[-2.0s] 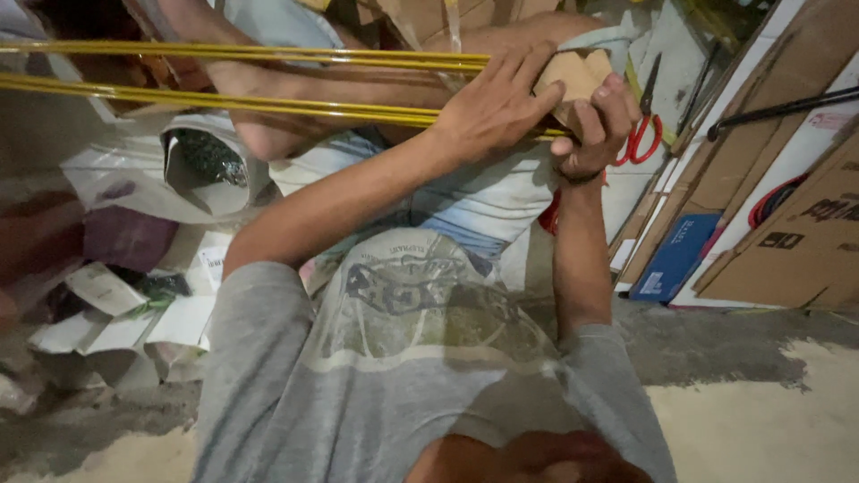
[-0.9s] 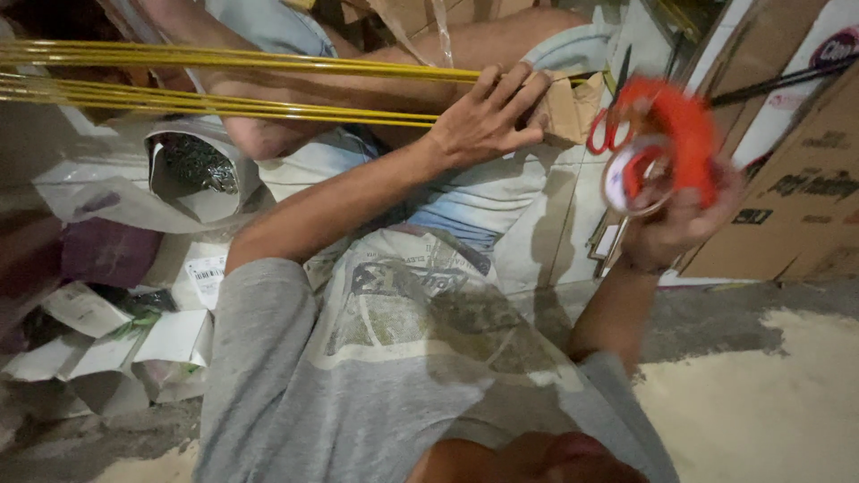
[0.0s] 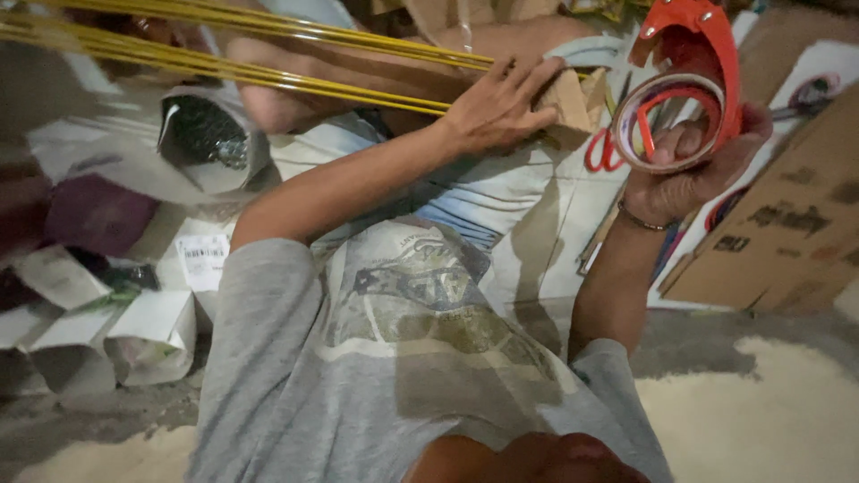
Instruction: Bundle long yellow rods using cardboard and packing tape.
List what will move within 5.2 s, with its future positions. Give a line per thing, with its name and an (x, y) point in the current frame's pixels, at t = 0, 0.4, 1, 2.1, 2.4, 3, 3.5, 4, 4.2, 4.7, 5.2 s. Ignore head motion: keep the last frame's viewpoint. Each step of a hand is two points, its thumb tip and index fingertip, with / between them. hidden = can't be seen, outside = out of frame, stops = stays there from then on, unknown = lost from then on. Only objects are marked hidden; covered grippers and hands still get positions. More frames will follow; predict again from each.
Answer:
bundle of long yellow rods: (275, 56) (266, 56) (275, 55) (282, 54) (301, 69) (317, 86) (324, 56) (338, 46) (329, 89) (359, 63) (351, 48)
folded cardboard piece: (573, 99) (563, 91) (565, 97) (579, 85) (587, 97) (609, 96) (609, 78) (600, 75) (610, 114) (612, 84) (622, 77)
red packing tape dispenser: (679, 89) (628, 81) (636, 95) (593, 161) (578, 199) (584, 207) (581, 156) (585, 195) (586, 197) (554, 209) (574, 192)
left hand: (539, 115)/(549, 111) (549, 113)/(553, 107) (544, 110)/(541, 109) (540, 103)/(563, 96) (537, 145)/(569, 90) (571, 130)/(565, 84) (579, 76)/(599, 43) (544, 75)/(594, 27) (547, 122)/(565, 103) (523, 131)/(584, 59) (583, 76)/(616, 53)
right hand: (752, 144)/(744, 108) (673, 114)/(678, 95) (670, 134)/(689, 117) (570, 219)/(618, 195) (565, 244)/(602, 212) (619, 235)/(579, 234) (589, 179)/(579, 171) (596, 211)/(580, 214) (619, 207)/(592, 180) (580, 210)/(561, 211) (599, 193)/(575, 200)

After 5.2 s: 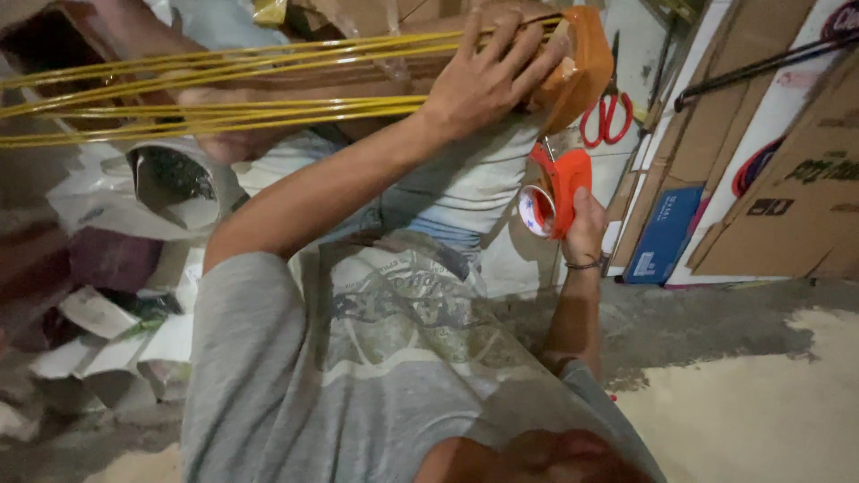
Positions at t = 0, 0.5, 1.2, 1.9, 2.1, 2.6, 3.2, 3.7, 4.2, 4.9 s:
bundle of long yellow rods: (282, 86) (282, 56) (271, 93) (282, 72) (280, 71) (284, 71) (321, 132) (310, 147) (282, 107) (285, 81)
folded cardboard piece: (573, 67) (563, 59) (578, 83) (572, 54) (576, 51) (565, 36) (587, 22) (567, 64) (556, 65) (581, 10)
red packing tape dispenser: (557, 188) (581, 132) (583, 177) (535, 199) (536, 185) (539, 167) (575, 103) (550, 192) (619, 85) (569, 146)
left hand: (532, 71)/(560, 42) (491, 116)/outside (532, 87)/(551, 60) (555, 56)/(525, 19) (544, 63)/(538, 17) (522, 85)/(593, 73) (509, 113)/(529, 29) (469, 101)/(489, 36) (520, 99)/(536, 27) (517, 12)/(514, 4)
right hand: (584, 186)/(563, 194) (603, 146)/(586, 167) (615, 196)/(585, 181) (568, 199)/(532, 200) (572, 185)/(538, 195) (577, 171)/(540, 180) (594, 132)/(571, 144) (576, 195)/(557, 203) (674, 119)/(632, 119) (583, 167)/(577, 172)

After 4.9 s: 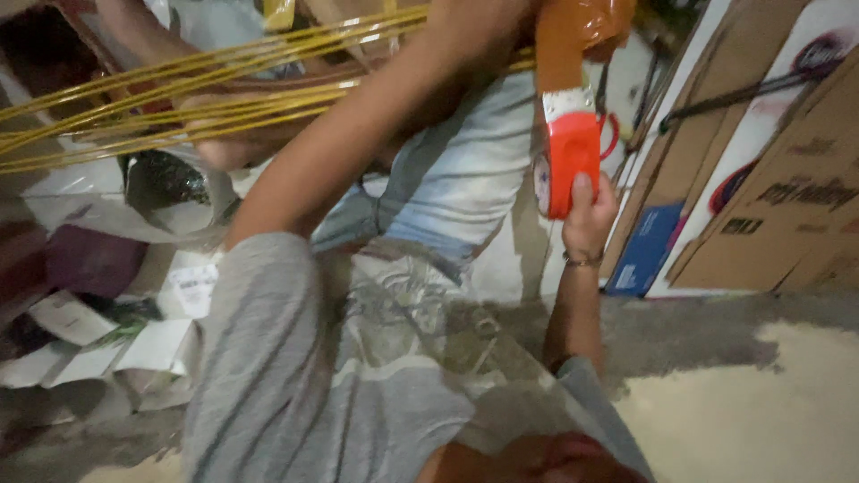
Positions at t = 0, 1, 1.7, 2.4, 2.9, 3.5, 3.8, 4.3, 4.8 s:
bundle of long yellow rods: (289, 78) (281, 97) (304, 74) (306, 70) (269, 92) (305, 61) (310, 98) (315, 52) (304, 40)
folded cardboard piece: (588, 24) (591, 64) (587, 76) (594, 63) (601, 63) (586, 52) (608, 98) (611, 36) (602, 46)
red packing tape dispenser: (569, 156) (587, 152) (579, 186) (550, 190) (592, 154) (560, 196) (567, 194) (594, 145) (563, 179)
left hand: (525, 23)/(523, 14) (440, 101)/(424, 84) (458, 89)/(503, 18) (477, 116)/(494, 19) (424, 89)/(408, 76) (433, 88)/outside (456, 108)/(442, 97) (487, 76)/outside (461, 77)/outside
right hand: (583, 176)/(575, 181) (594, 188)/(580, 180) (593, 193)/(579, 204) (578, 191)/(549, 201) (606, 172)/(591, 170) (575, 199)/(561, 215) (594, 199)/(569, 201) (611, 152)/(587, 163) (575, 182)/(559, 194)

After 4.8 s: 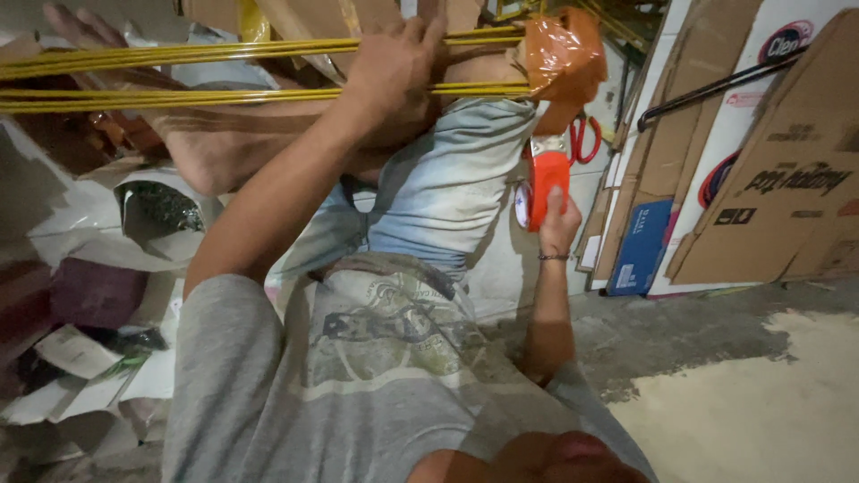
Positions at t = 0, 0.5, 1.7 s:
bundle of long yellow rods: (282, 74) (278, 114) (265, 122)
folded cardboard piece: (561, 56) (554, 160) (527, 166)
red packing tape dispenser: (544, 185) (537, 207) (517, 221)
left hand: (433, 96)/(442, 19) (434, 138)/(455, 110) (276, 150)/(242, 72)
right hand: (558, 187)/(545, 200) (532, 200)/(537, 202) (540, 129)/(540, 123)

